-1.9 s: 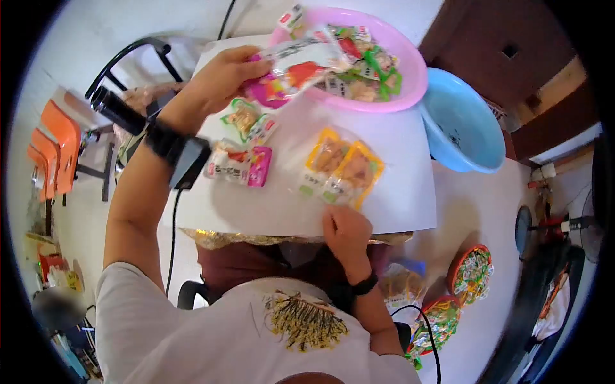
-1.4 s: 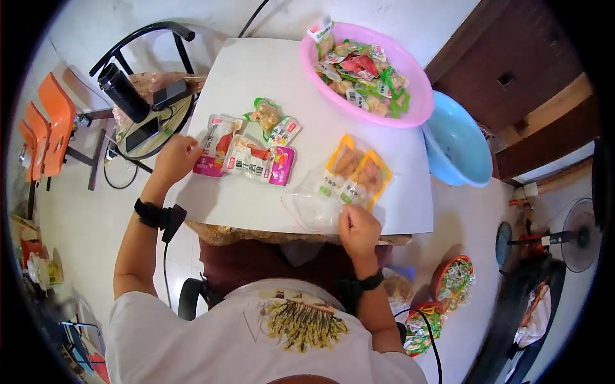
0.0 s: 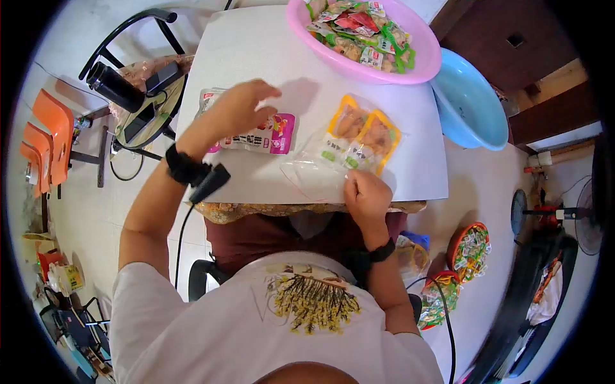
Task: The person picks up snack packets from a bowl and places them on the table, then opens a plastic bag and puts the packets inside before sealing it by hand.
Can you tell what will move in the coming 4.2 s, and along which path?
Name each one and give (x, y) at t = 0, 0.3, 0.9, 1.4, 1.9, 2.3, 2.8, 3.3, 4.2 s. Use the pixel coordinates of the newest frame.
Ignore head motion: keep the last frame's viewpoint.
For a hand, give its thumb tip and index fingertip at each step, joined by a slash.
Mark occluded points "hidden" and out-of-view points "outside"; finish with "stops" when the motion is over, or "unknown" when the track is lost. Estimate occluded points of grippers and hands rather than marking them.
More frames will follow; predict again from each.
pink and white snack packet: (209, 102) (209, 102) (209, 102) (209, 113) (173, 126) (255, 233) (287, 213) (286, 211) (299, 127)
clear zip bag with yellow snack packets: (346, 149) (359, 149) (311, 139) (302, 141) (299, 148) (299, 146) (301, 144) (300, 143) (293, 143)
left hand: (271, 110)/(277, 95) (330, 153)/(344, 131) (296, 153)/(306, 119) (198, 128)/(184, 113) (170, 137)/(173, 131) (236, 239)/(249, 227) (269, 226)/(278, 212) (270, 221)/(281, 204) (295, 168)/(297, 143)
right hand: (349, 176)/(353, 182) (355, 181)/(358, 183) (321, 160)/(324, 156) (327, 178)/(330, 174) (317, 186)/(322, 178) (315, 174)/(319, 172) (318, 172)/(322, 169) (317, 175)/(323, 172) (296, 189)/(300, 185)

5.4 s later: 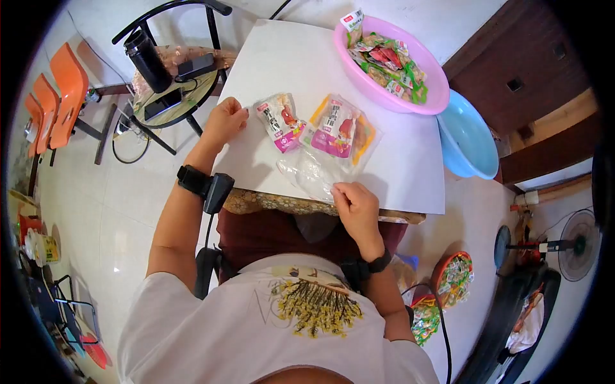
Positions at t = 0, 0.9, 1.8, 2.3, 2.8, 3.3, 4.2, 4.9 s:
pink and white snack packet: (282, 122) (245, 114) (247, 128) (303, 201) (349, 161) (372, 151) stops
clear zip bag with yellow snack packets: (330, 149) (327, 149) (332, 149) (337, 145) (347, 147) (353, 146) (344, 160) (349, 154)
left hand: (249, 113)/(242, 117) (232, 84)/(237, 87) (231, 138)/(228, 130) (276, 201)/(282, 188) (323, 177)/(329, 167) (348, 167)/(355, 169) (283, 203)/(299, 192) (294, 169)/(301, 162)
right hand: (334, 192)/(337, 189) (330, 196)/(331, 190) (338, 196)/(342, 190) (338, 187)/(341, 184) (336, 195)/(338, 186) (343, 197)/(349, 188) (353, 220)/(358, 212) (375, 204)/(376, 199)

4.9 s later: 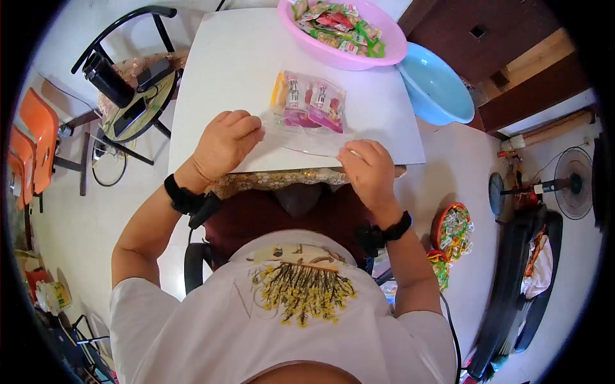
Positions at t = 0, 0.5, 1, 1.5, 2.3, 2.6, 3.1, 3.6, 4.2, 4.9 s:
clear zip bag with yellow snack packets: (306, 115) (321, 84) (320, 90) (308, 107) (305, 115) (301, 121) (303, 112) (298, 108) (303, 99) (310, 101)
left hand: (255, 142)/(260, 133) (265, 71)/(259, 65) (263, 56)/(246, 57) (254, 63)/(249, 61) (319, 58)/(321, 41) (352, 82)/(343, 77) (290, 73)/(287, 74) (243, 72)/(248, 62) (252, 50)/(253, 53) (261, 49)/(264, 52)
right hand: (344, 161)/(343, 155) (382, 96)/(385, 96) (385, 84)/(391, 90) (378, 85)/(379, 82) (365, 75)/(359, 76) (366, 81)/(364, 80) (365, 80)/(362, 78) (369, 82)/(367, 80) (376, 54)/(384, 41) (366, 93)/(375, 92)

